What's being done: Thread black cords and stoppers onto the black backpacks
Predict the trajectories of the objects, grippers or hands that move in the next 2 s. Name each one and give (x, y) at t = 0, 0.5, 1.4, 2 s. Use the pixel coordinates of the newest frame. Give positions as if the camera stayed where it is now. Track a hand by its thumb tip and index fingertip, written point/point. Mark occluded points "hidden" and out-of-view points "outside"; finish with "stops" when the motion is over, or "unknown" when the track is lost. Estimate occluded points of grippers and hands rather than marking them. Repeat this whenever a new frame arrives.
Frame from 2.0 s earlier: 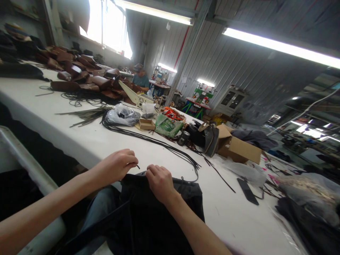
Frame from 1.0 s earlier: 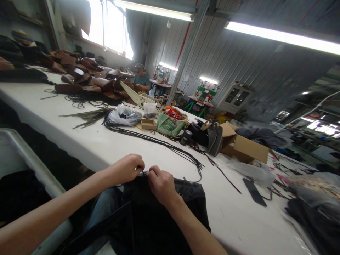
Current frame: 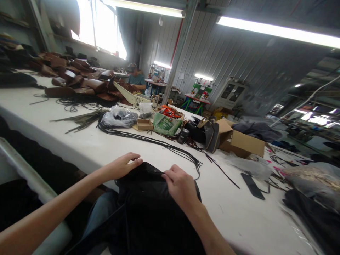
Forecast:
black cord: (163, 173) (184, 168) (190, 179) (172, 178)
left hand: (142, 160)/(141, 160) (145, 164)/(136, 174) (153, 172)/(144, 171) (152, 167)/(152, 170)
right hand: (165, 174)/(165, 179) (214, 171)/(212, 171) (202, 171)/(197, 168) (171, 167)/(166, 166)

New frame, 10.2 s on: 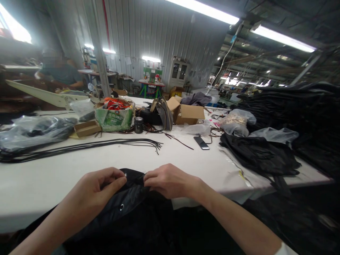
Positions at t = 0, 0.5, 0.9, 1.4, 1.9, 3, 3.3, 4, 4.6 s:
black backpack: (125, 223) (115, 227) (110, 228) (105, 233) (102, 237) (88, 223) (85, 223) stops
black cord: (130, 184) (119, 191) (113, 183) (117, 190) (113, 183) (140, 199) (140, 195) (150, 192) (150, 206)
left hand: (129, 180)/(124, 184) (114, 177)/(107, 192) (113, 178)/(111, 188) (118, 184)/(115, 194) (115, 177)/(114, 187) (136, 201)/(141, 207) (131, 196)/(139, 202) (139, 198)/(142, 203) (141, 202)/(142, 211)
right hand: (151, 189)/(147, 190) (154, 185)/(157, 192) (150, 189)/(148, 194) (149, 191)/(148, 194) (141, 202)/(143, 199) (151, 207)/(146, 208) (153, 206)/(146, 207) (150, 199)/(147, 197) (153, 207)/(148, 211)

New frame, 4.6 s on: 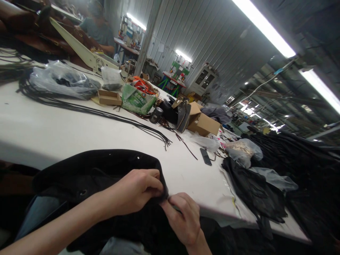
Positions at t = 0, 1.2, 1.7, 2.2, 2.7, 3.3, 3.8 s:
black backpack: (104, 188) (114, 204) (115, 201) (103, 193) (100, 197) (96, 201) (94, 206)
black cord: (166, 199) hidden (212, 198) (192, 206) (168, 193) (158, 182) (158, 184)
left hand: (158, 192)/(159, 201) (128, 197)/(136, 176) (129, 196)/(148, 182) (133, 208)/(139, 213) unknown

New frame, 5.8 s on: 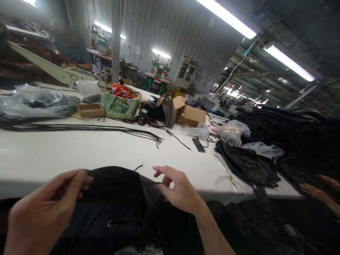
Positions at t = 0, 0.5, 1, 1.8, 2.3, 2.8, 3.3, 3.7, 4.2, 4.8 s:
black backpack: (114, 212) (90, 219) (94, 221) (88, 225) (90, 225) (93, 223) (93, 221) (88, 231) (91, 221) (96, 217)
black cord: hidden hidden hidden (112, 174) (109, 172) (114, 173) (137, 150) (120, 169) (119, 165) (118, 158)
right hand: (158, 187)/(151, 170) (136, 176)/(139, 161) (124, 176)/(118, 172) (126, 174)/(110, 168) (125, 177)/(110, 170) (116, 171)/(117, 173) (145, 131)/(147, 135) (128, 151)/(130, 149) (122, 154)/(126, 158) (118, 145)/(121, 149)

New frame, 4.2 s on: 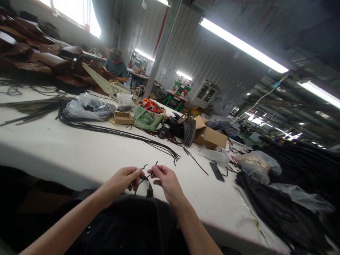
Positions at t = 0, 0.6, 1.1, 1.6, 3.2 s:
black backpack: (127, 227) (134, 224) (130, 227) (130, 229) outside
black cord: (148, 176) (150, 169) (150, 173) (150, 173) hidden
left hand: (144, 170)/(144, 178) (149, 178)/(147, 187) (149, 182)/(148, 191) (153, 180)/(153, 191) unknown
right hand: (153, 166)/(152, 170) (156, 158)/(153, 161) (153, 159)/(153, 162) (153, 159)/(153, 162) (157, 252)/outside

